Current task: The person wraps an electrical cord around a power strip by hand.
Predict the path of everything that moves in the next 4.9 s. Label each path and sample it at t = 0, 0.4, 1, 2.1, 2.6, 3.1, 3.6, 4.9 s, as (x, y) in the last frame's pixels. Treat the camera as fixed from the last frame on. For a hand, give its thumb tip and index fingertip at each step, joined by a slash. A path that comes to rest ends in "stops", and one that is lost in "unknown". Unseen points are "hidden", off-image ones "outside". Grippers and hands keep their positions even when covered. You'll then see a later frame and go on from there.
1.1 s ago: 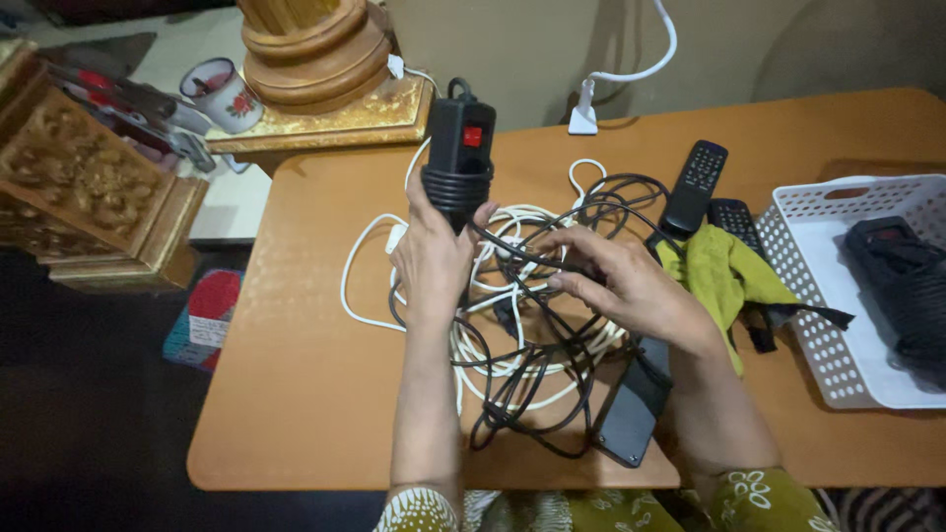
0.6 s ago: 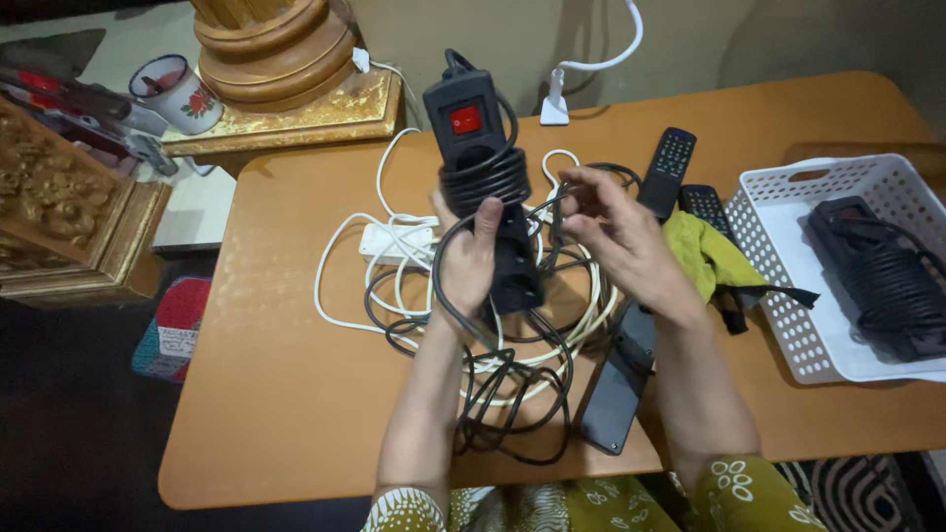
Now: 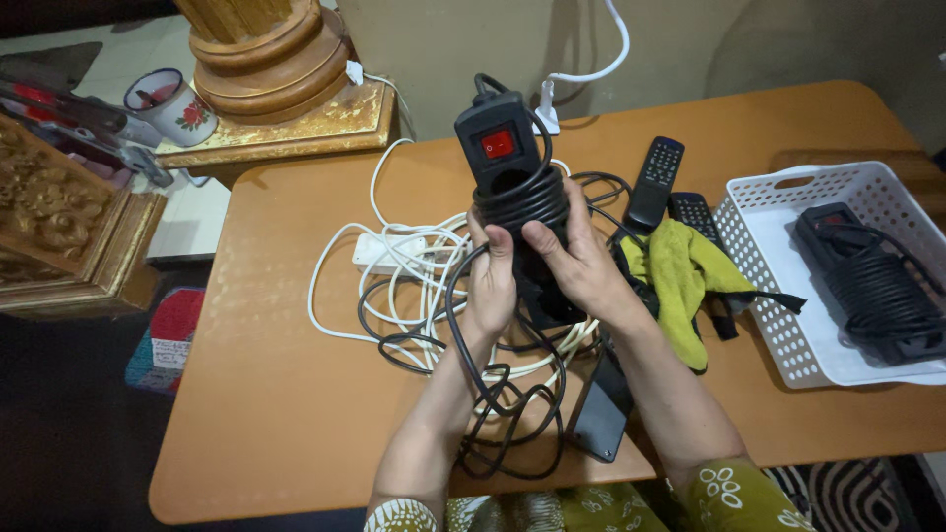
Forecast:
black power strip with red switch and cord: (522, 204) (526, 204) (543, 206) (601, 186) (567, 206) (559, 206) (535, 213) (524, 221)
left hand: (491, 227)/(500, 188) (484, 221)/(502, 188) (481, 220)/(497, 191) (561, 258)/(548, 198) (500, 232)/(511, 191) (513, 234)/(518, 213) (527, 228)/(529, 212) (505, 228)/(532, 215)
right hand: (528, 226)/(543, 177) (537, 215)/(535, 176) (596, 209)/(537, 205) (584, 201)/(604, 162) (567, 214)/(561, 183) (546, 212)/(557, 179) (566, 217)/(550, 182) (554, 233)/(564, 163)

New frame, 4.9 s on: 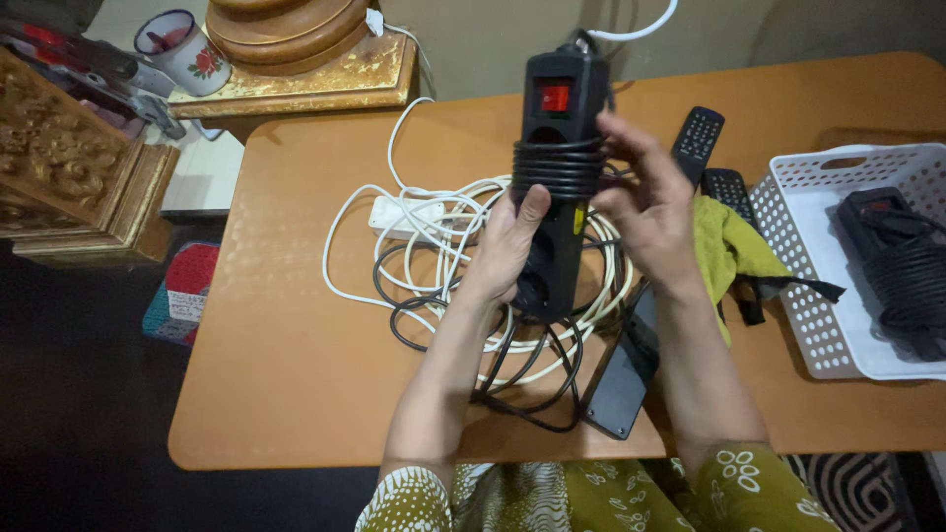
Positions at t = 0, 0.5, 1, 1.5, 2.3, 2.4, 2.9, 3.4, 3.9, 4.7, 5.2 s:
black power strip with red switch and cord: (556, 183) (523, 198) (533, 232) (534, 230) (549, 239) (553, 237) (554, 239) (527, 234) (499, 235) (519, 232) (537, 245)
lime green cloth: (727, 247) (727, 247) (727, 247) (727, 247) (727, 247) (727, 247) (727, 247) (727, 247) (727, 247) (718, 197) (608, 267)
left hand: (537, 189)/(563, 178) (493, 189)/(539, 202) (537, 239)/(522, 221) (546, 239)/(510, 195) (569, 250)/(527, 203) (571, 249)/(527, 202) (581, 258)/(533, 199) (535, 239)/(502, 201) (457, 235)/(520, 233) (488, 235)/(535, 239) (502, 249)/(551, 251)
right hand: (592, 197)/(607, 119) (565, 228)/(556, 219) (574, 243)/(584, 213) (568, 254)/(576, 200) (585, 249)/(590, 209) (585, 248)/(591, 209) (588, 249)/(594, 212) (596, 234)/(601, 210) (608, 272)/(593, 268) (735, 189)/(754, 183) (572, 264)/(589, 233)

